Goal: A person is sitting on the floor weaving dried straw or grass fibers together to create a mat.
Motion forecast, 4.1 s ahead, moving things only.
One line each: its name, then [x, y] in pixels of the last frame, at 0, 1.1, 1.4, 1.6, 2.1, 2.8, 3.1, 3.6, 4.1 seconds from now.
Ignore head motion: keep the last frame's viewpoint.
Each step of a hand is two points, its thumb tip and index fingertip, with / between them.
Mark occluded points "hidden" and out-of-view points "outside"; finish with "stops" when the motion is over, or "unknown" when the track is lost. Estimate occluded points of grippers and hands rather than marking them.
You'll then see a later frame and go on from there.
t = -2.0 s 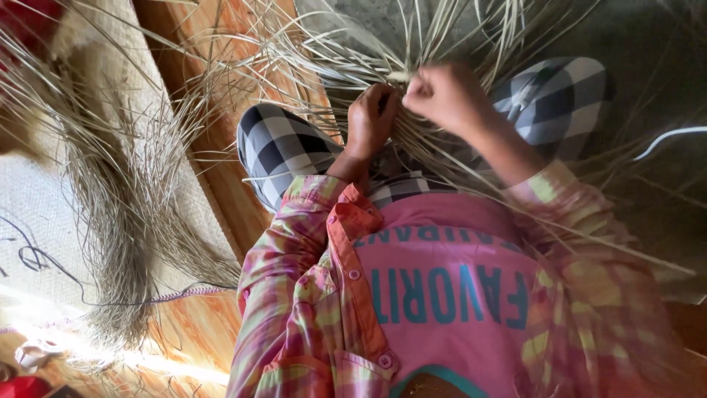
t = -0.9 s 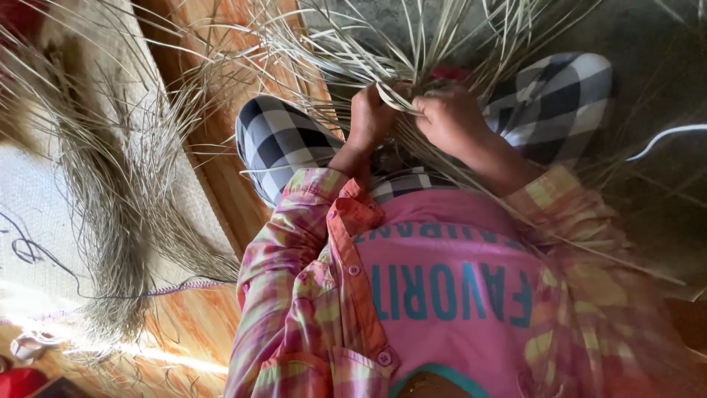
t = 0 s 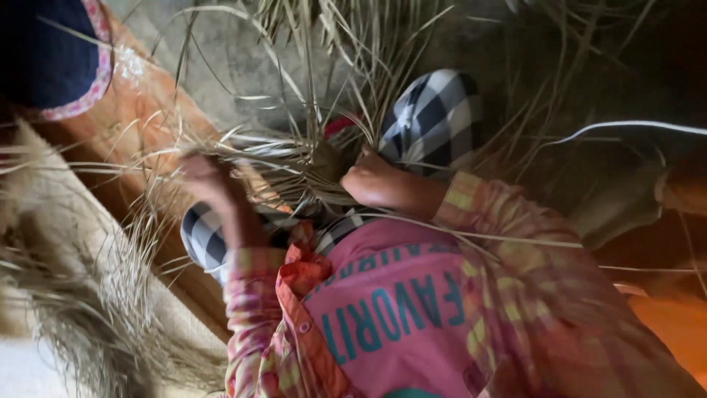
partly woven straw mat with loose strands: [323, 164] [312, 146] [313, 141] [304, 141] [308, 152] stops
left hand: [228, 157]/[208, 153] [351, 190]/[343, 163] [346, 176]/[343, 155] [342, 167]/[348, 139] [327, 189]/[318, 164] [300, 171]/[297, 159] [228, 169]/[228, 160] [138, 223]/[156, 221] [211, 188]/[206, 170]

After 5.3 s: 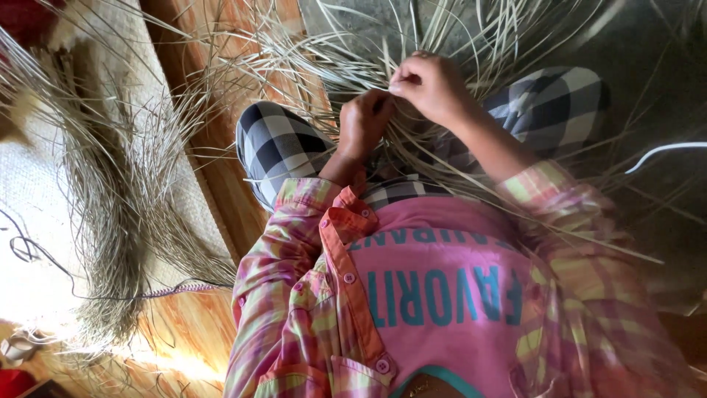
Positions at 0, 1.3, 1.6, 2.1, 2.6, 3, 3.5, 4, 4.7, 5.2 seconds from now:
partly woven straw mat with loose strands: [398, 102] [401, 101] [401, 99] [400, 105] [404, 104] [410, 104] [394, 84] [393, 98] [405, 93] [411, 98]
left hand: [389, 105]/[386, 99] [393, 100]/[392, 100] [389, 90]/[393, 90] [392, 109]/[390, 103] [391, 95]/[390, 96] [400, 106]/[394, 105] [380, 84]/[381, 85] [389, 96]/[390, 93] [389, 103]/[394, 97] [409, 94]/[400, 114]
right hand: [395, 82]/[402, 88] [412, 89]/[410, 81] [413, 97]/[410, 91] [553, 86]/[578, 79] [419, 67]/[418, 68] [397, 144]/[404, 145] [414, 108]/[422, 112] [390, 86]/[395, 85] [359, 113]/[364, 120] [305, 192]/[307, 201]

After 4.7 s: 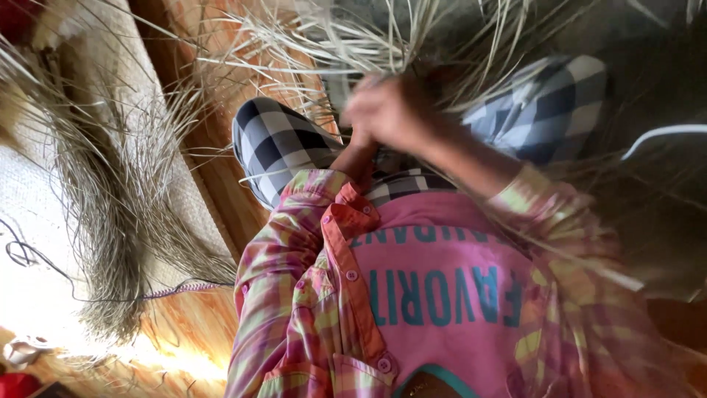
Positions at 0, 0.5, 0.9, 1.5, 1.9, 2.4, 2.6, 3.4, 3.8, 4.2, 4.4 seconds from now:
left hand: [384, 101]/[390, 94] [404, 91]/[395, 112] [394, 84]/[391, 103] [365, 85]/[353, 74] [370, 102]/[374, 87] [374, 104]/[373, 94] [360, 101]/[364, 92] [386, 107]/[384, 93] [385, 94]/[386, 91] [388, 96]/[386, 92] [393, 96]/[390, 93]
right hand: [353, 113]/[358, 121] [300, 195]/[302, 204] [315, 200]/[288, 192] [396, 111]/[398, 103] [399, 119]/[408, 119] [397, 94]/[374, 66] [396, 93]/[380, 72] [384, 91]/[380, 87] [391, 119]/[393, 113] [403, 98]/[405, 96] [399, 108]/[403, 106]

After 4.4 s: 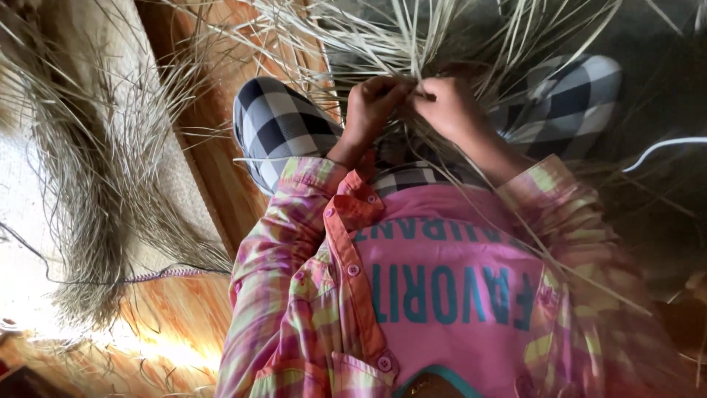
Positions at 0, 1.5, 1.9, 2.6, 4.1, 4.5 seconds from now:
right hand: [412, 104]/[416, 102] [409, 122]/[415, 121] [428, 99]/[427, 101] [417, 78]/[426, 68] [432, 109]/[437, 101] [421, 111]/[424, 109]

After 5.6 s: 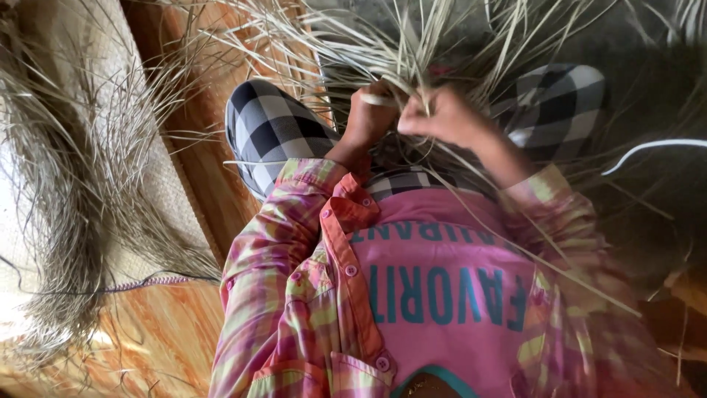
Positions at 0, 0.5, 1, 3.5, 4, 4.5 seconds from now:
partly woven straw mat with loose strands: [409, 88] [413, 94] [414, 94] [385, 75] [395, 70] [379, 84]
left hand: [402, 103]/[401, 91] [409, 94]/[403, 96] [405, 106]/[405, 93] [367, 63]/[363, 52] [385, 63]/[372, 77] [380, 88]/[372, 89]
right hand: [410, 121]/[412, 121] [413, 113]/[421, 115] [425, 77]/[436, 75] [373, 135]/[398, 92] [413, 87]/[427, 76] unknown

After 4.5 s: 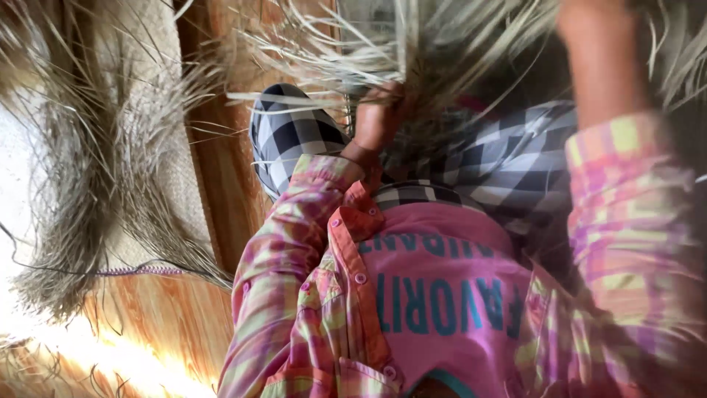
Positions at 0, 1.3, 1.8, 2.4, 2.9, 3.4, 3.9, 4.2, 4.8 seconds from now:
partly woven straw mat with loose strands: [411, 93] [432, 114] [436, 112] [434, 114] [436, 115] [429, 115] [430, 118] [431, 118] [436, 123]
left hand: [412, 97]/[403, 97] [417, 114]/[414, 112] [423, 125]/[424, 110] [423, 118]/[429, 113] [406, 148]/[401, 131] [414, 118]/[412, 116] [417, 131]/[418, 122] [419, 131]/[423, 125] [429, 134]/[428, 129]

